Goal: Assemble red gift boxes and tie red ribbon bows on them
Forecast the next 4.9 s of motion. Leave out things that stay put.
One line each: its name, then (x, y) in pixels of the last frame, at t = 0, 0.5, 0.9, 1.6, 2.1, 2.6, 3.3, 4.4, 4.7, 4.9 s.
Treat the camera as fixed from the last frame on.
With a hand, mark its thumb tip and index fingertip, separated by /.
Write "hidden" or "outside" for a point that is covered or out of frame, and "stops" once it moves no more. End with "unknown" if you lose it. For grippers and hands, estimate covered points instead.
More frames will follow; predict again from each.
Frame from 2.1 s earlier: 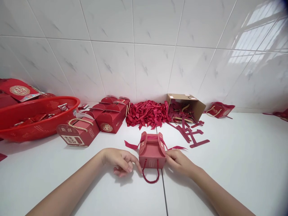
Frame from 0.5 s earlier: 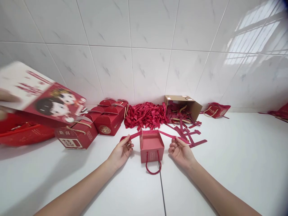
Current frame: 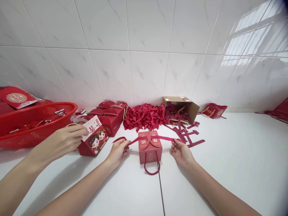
red gift box with rope handles: (150, 148) (152, 148) (150, 149) (147, 160) (147, 148) (147, 149) (149, 153) (152, 163) (150, 161) (152, 160)
red satin ribbon: (149, 137) (150, 133) (148, 134) (145, 143) (146, 137) (146, 138) (148, 141) (151, 132) (149, 147) (150, 147)
left hand: (132, 140)/(128, 145) (125, 121)/(119, 120) (134, 100)/(135, 101) (128, 96)/(129, 105) (130, 94)/(132, 102) (133, 95)/(136, 104) (154, 112)/(154, 122) (120, 131)/(121, 138) (96, 159)/(92, 169) (102, 164)/(102, 173)
right hand: (173, 140)/(175, 141) (182, 121)/(180, 120) (169, 99)/(165, 101) (169, 101)/(166, 100) (170, 101)/(166, 99) (169, 102)/(166, 103) (158, 107)/(150, 108) (187, 126)/(183, 130) (195, 142)/(196, 150) (195, 145)/(193, 146)

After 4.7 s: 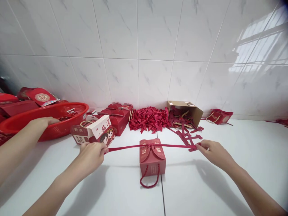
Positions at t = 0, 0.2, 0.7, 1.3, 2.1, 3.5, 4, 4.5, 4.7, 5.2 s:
red gift box with rope handles: (152, 157) (154, 157) (154, 158) (154, 157) (154, 156) (153, 160) (156, 164) (156, 167) (155, 169) (155, 166)
red satin ribbon: (152, 145) (153, 146) (153, 145) (153, 145) (154, 146) (151, 149) (154, 152) (156, 154) stops
left hand: (105, 151)/(102, 159) (110, 157)/(109, 165) (144, 144)/(147, 139) (146, 148)/(145, 139) (148, 147)/(143, 139) (145, 149)/(144, 159) (148, 154)/(155, 156) (149, 157)/(158, 160) (150, 157)/(156, 162) (142, 154)/(145, 156)
right hand: (196, 143)/(197, 152) (197, 147)/(194, 148) (159, 157)/(153, 138) (157, 157)/(152, 139) (160, 149)/(159, 139) (164, 142)/(168, 152) (152, 154)/(154, 160) (160, 160)/(162, 161) (159, 162)/(157, 162) (166, 159)/(168, 161)

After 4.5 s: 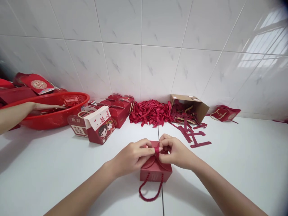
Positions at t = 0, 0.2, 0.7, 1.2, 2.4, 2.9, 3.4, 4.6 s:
red satin ribbon: (157, 150) (155, 152) (155, 151) (154, 151) (156, 152) (157, 155) stops
left hand: (149, 153)/(159, 157) (150, 153)/(156, 158) (142, 149)/(144, 151) (149, 144)/(146, 154) (154, 155)/(146, 155) (155, 155)/(137, 158) (156, 157)/(151, 160) (151, 146)/(140, 154)
right hand: (160, 157)/(163, 158) (160, 159)/(158, 159) (167, 156)/(169, 158) (166, 150)/(166, 153) (167, 156)/(169, 160) (167, 160)/(169, 165) (169, 161)/(171, 166) (171, 161)/(174, 160)

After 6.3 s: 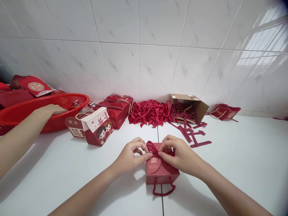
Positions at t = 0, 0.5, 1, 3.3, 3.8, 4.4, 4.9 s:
red gift box with rope handles: (161, 165) (161, 165) (161, 165) (282, 126) stops
red satin ribbon: (154, 151) (154, 151) (154, 151) outside stops
red and cream cartoon couple gift box: (98, 127) (98, 127) (98, 127) hidden (148, 133) (144, 131) (144, 131)
red strap handle with brass fastener: hidden hidden hidden hidden (193, 128) (192, 127) (169, 134)
left hand: (152, 154)/(149, 157) (150, 153)/(147, 158) (147, 151)/(142, 156) unknown
right hand: (161, 153)/(161, 157) (162, 154)/(162, 158) (163, 155)/(162, 158) (227, 102)/(225, 96) (190, 128)/(189, 125) (182, 111)/(176, 109) (166, 131)/(157, 121)

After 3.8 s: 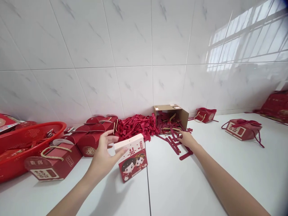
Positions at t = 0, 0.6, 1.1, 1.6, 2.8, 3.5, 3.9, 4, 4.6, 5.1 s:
red and cream cartoon couple gift box: (131, 158) (114, 165) (114, 165) (114, 165) (114, 165) (128, 161) (128, 156) (128, 161) (126, 167) (127, 166)
red strap handle with brass fastener: (181, 138) (168, 147) (133, 169) (131, 160) (127, 215) (147, 154) (134, 164) (133, 169) (131, 166) (132, 162)
left hand: (126, 145)/(113, 131) (103, 147)/(102, 137) (124, 157)/(122, 160) (120, 165)/(124, 166) (131, 187)/(127, 199) (122, 155)/(124, 134) (118, 142)/(99, 114) (119, 144)/(107, 126) (120, 153)/(116, 153) (120, 154)/(117, 154)
right hand: (179, 139)/(177, 135) (156, 131)/(152, 129) (133, 163)/(119, 156) (141, 159)/(125, 160) (136, 202)/outside (144, 151)/(145, 150) (136, 154)/(138, 154) (135, 156)/(137, 157) (136, 155)/(135, 159) (137, 155)/(135, 157)

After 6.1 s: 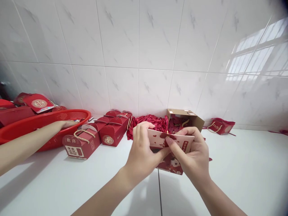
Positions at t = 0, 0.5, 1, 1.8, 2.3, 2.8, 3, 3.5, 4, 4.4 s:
red and cream cartoon couple gift box: (170, 151) (168, 159) (164, 159) (168, 157) (167, 158) (167, 161) (167, 160) (170, 166) (172, 164) (170, 159)
red strap handle with brass fastener: (164, 136) (143, 140) (153, 154) (153, 152) (154, 181) (156, 189) (156, 189) (156, 191) (158, 193) (162, 184)
left hand: (168, 144)/(153, 128) (144, 136)/(140, 134) (150, 147)/(163, 147) (155, 150)/(161, 149) (153, 181)/(167, 173) (163, 166)/(177, 161) (162, 167)/(173, 166) (156, 158)/(175, 173) (154, 168)/(170, 187) (142, 161)/(172, 164)
right hand: (170, 138)/(181, 138) (168, 154)/(178, 149) (168, 169)/(177, 167) (171, 164)/(181, 162) (175, 170)/(183, 172) (177, 172)/(185, 177) (177, 172)/(187, 178) (177, 175)/(190, 187) (179, 175)/(196, 192) (180, 171)/(195, 179)

